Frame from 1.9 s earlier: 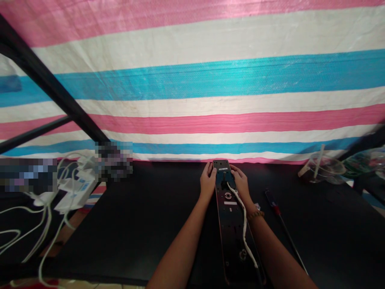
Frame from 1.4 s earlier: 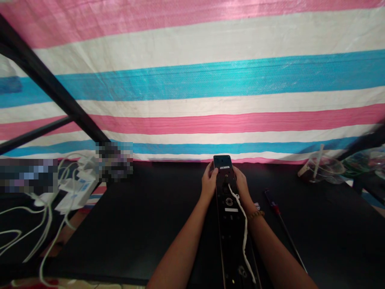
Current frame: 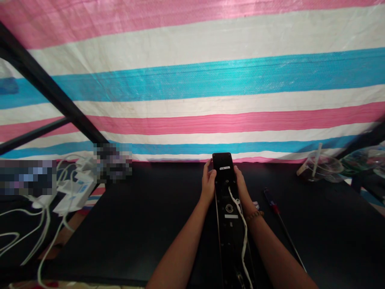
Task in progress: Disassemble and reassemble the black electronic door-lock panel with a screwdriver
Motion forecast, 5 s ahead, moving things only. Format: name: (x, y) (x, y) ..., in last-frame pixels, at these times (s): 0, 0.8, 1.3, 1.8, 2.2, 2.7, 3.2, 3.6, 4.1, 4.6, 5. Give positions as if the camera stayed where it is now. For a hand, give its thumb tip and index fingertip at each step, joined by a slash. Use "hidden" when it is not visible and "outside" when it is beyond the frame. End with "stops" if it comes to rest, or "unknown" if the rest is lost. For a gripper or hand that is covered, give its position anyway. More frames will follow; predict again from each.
black electronic door-lock panel: (232, 219) (230, 213) stops
right hand: (233, 166)/(227, 171) (231, 168)/(227, 163) (231, 168)/(228, 161) (229, 169)/(226, 164) stops

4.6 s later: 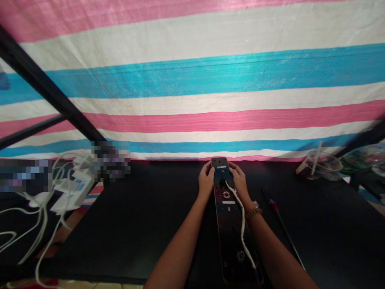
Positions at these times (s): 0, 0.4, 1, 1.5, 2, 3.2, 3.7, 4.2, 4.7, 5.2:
black electronic door-lock panel: (230, 209) (230, 210) (230, 211) (230, 211) (230, 212) (230, 213) (230, 213) (230, 215) stops
right hand: (230, 169)/(227, 164) (231, 169)/(228, 164) (231, 168)/(229, 163) (231, 168)/(228, 163) (231, 168)/(229, 163) (231, 167)/(229, 164) (232, 166)/(229, 163) (232, 165)/(227, 164) (246, 163)/(241, 160) (260, 201)/(264, 191)

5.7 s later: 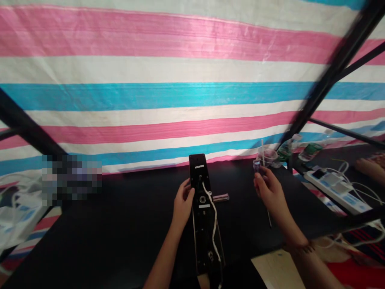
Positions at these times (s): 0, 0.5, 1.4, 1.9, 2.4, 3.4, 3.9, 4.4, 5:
screwdriver with purple and red handle: (260, 178) (227, 170) (193, 185) (195, 183) (194, 179) (192, 180) (196, 179) (214, 176) (238, 181)
left hand: (195, 187)/(192, 179) (198, 204)/(191, 191) (198, 206)/(193, 193) (198, 206)/(195, 193) (198, 205)/(195, 193) (197, 206)/(196, 194) (196, 202)/(195, 193) (194, 197)/(196, 195) (195, 197)/(196, 198)
right hand: (255, 175)/(254, 169) (218, 170)/(216, 170) (189, 187)/(192, 189) (191, 188)/(191, 186) (192, 186)/(193, 182) (193, 190)/(186, 189) (198, 188)/(188, 191) (209, 186)/(203, 181) (229, 189)/(223, 183)

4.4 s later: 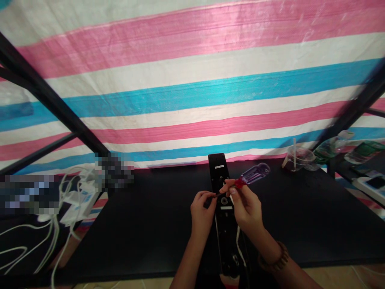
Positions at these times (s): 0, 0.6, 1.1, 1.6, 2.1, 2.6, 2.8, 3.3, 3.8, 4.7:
screwdriver with purple and red handle: (239, 183) (264, 189) (277, 195) (250, 139) (237, 135) (232, 136) (229, 137) (222, 132) (227, 130) (227, 131)
left hand: (214, 197)/(216, 195) (215, 196)/(216, 198) (213, 197)/(216, 199) (208, 192)/(209, 193) (198, 202)/(197, 200) (225, 220)/(217, 202) stops
right hand: (232, 190)/(225, 184) (254, 195)/(247, 188) (263, 201)/(258, 194) (245, 143)/(239, 145) (233, 139)/(229, 141) (221, 143)/(221, 143) (220, 144)/(224, 146) (218, 141)/(217, 140) (224, 139)/(219, 136) (222, 138)/(221, 140)

